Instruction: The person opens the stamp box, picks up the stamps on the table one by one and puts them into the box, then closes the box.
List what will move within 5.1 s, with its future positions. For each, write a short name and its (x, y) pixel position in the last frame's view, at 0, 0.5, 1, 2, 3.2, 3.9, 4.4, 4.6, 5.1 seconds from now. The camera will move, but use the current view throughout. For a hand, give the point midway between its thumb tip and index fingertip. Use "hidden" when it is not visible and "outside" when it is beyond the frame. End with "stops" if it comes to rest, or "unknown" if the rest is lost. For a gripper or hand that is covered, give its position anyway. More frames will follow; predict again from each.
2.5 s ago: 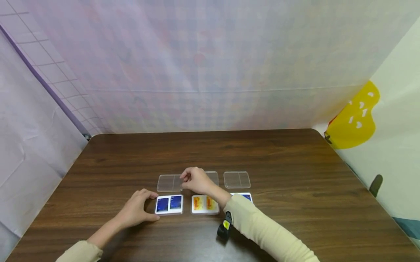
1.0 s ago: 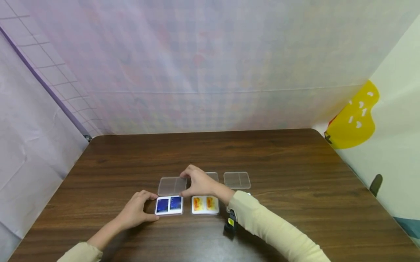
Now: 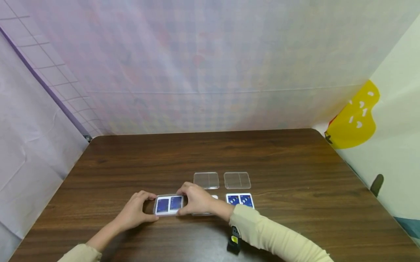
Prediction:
clear plastic lid: (206, 180) (206, 180) (206, 180) (206, 180) (207, 180) (207, 185) (207, 203) stops
left hand: (166, 205) (167, 206) (168, 206) (175, 198) (201, 204) stops
right hand: (184, 202) (184, 203) (185, 202) (195, 189) (218, 179) (220, 185) (220, 199) (220, 202) (219, 203)

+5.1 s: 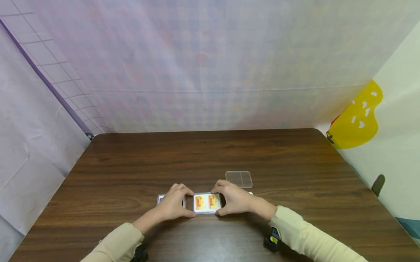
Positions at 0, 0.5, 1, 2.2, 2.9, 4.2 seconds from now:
clear plastic lid: (239, 179) (239, 179) (239, 179) (239, 179) (240, 180) (241, 201)
left hand: (201, 202) (201, 203) (206, 200) (235, 200) stops
right hand: (220, 201) (219, 202) (232, 185) (250, 178) (252, 179) (253, 200)

